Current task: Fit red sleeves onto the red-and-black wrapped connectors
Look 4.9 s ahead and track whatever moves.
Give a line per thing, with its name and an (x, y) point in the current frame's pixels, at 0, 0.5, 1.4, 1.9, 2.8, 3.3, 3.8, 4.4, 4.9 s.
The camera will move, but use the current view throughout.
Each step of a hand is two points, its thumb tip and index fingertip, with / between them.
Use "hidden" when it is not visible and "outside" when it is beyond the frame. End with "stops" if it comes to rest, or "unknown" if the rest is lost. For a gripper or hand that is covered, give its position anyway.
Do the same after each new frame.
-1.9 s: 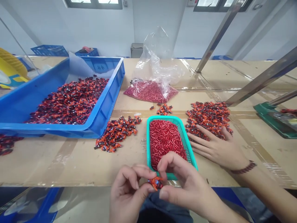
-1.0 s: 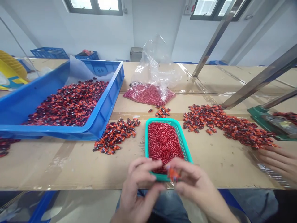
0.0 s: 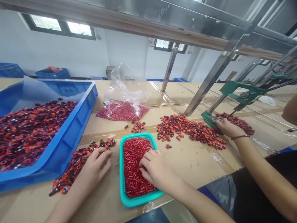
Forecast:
red-and-black wrapped connector: hidden (119, 179) (125, 210) (129, 212) (134, 216) outside (148, 193) hidden hidden
left hand: (109, 157)/(113, 156) (124, 181)/(124, 175) (122, 214)/(116, 219) (121, 215)/outside (126, 213)/outside outside (138, 214)/(135, 210) (98, 165)/(106, 163) (97, 167)/(97, 158)
right hand: (141, 167)/(142, 169) (147, 163)/(149, 170) (135, 209)/(131, 212) (135, 215)/(138, 219) outside outside (145, 205)/(138, 196) (152, 161)/(148, 156) (144, 163)/(143, 168)

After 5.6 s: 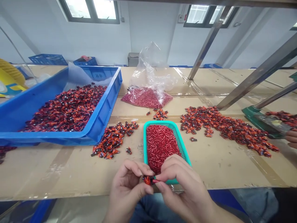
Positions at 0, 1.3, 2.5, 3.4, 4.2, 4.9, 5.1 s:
red-and-black wrapped connector: hidden hidden hidden hidden hidden (143, 172) (149, 182)
left hand: (154, 186)/(142, 177) (126, 154)/(134, 152) (150, 183)/(138, 179) outside (136, 135)/(136, 133) (144, 175)/(140, 163) (146, 185)/(147, 175)
right hand: (157, 177)/(159, 183) (192, 137)/(193, 129) (156, 192)/(160, 188) outside (180, 147)/(177, 141) (165, 163)/(162, 165) (158, 192)/(157, 189)

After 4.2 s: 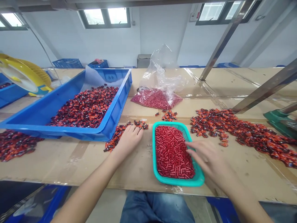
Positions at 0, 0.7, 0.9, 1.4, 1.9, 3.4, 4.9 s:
red-and-black wrapped connector: hidden (154, 170) (160, 180) (172, 203) (208, 142) (231, 146) hidden
red-and-black wrapped connector: hidden hidden hidden hidden hidden (165, 183) (219, 142)
left hand: (145, 134)/(145, 132) (154, 173)/(151, 161) (156, 182)/(158, 172) (165, 200)/(171, 193) (153, 147)/(158, 144) (165, 184)/(151, 193) (148, 129)/(148, 125)
right hand: (190, 150)/(187, 143) (175, 163)/(172, 165) (169, 189)/(168, 186) (168, 213)/(161, 191) (199, 150)/(195, 143) (165, 192)/(173, 191) (214, 142)/(213, 140)

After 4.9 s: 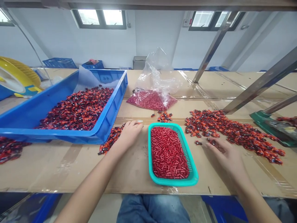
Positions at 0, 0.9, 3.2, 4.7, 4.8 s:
red-and-black wrapped connector: hidden (142, 144) (214, 144) hidden hidden
left hand: (144, 131)/(144, 126) (145, 143)/(143, 141) (141, 131)/(140, 127) (152, 181)/(153, 189) (153, 183)/(153, 195)
right hand: (207, 142)/(207, 140) (170, 149)/(169, 153) (204, 142)/(207, 143) (170, 182)/(168, 183) (169, 182)/(167, 183)

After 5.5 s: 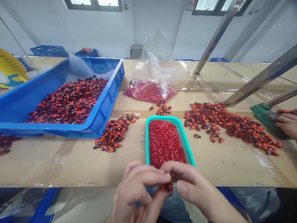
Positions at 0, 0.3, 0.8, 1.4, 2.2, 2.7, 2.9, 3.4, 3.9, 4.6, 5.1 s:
red-and-black wrapped connector: (168, 186) (170, 190) (177, 163) hidden hidden hidden hidden hidden hidden hidden hidden
red-and-black wrapped connector: hidden hidden hidden hidden (153, 164) (163, 182) (174, 207) (198, 141) hidden hidden hidden
red-and-black wrapped connector: hidden hidden hidden hidden hidden hidden hidden hidden hidden (149, 164) (158, 173)
left hand: (160, 183)/(150, 204) (163, 183)/(160, 210) (157, 162)/(152, 160) (139, 120)/(138, 118) (147, 166)/(151, 171) (157, 179)/(158, 195) (169, 206)/(170, 198) (148, 139)/(151, 138) (145, 121)/(144, 116) (151, 164)/(145, 175) (154, 172)/(155, 191)
right hand: (176, 187)/(159, 180) (172, 190)/(164, 195) (177, 160)/(168, 160) (185, 142)/(179, 136) (167, 161)/(165, 158) (161, 188)/(164, 174) outside/(158, 205) (194, 147)/(195, 140) (176, 142)/(173, 135) (163, 160)/(165, 161) (158, 175)/(165, 177)

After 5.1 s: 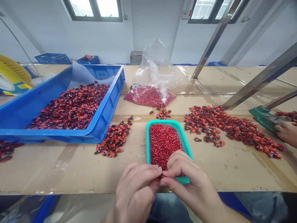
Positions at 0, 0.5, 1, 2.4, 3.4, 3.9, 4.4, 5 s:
red-and-black wrapped connector: hidden hidden hidden (155, 184) (161, 188) (165, 198) (173, 206) (207, 143)
right hand: (160, 180)/(167, 182) (182, 202)/(164, 199) (203, 143)/(203, 138) (154, 193)/(163, 190) (170, 198)/(168, 194) (166, 210)/(155, 188) outside/(160, 214) (201, 141)/(207, 148)

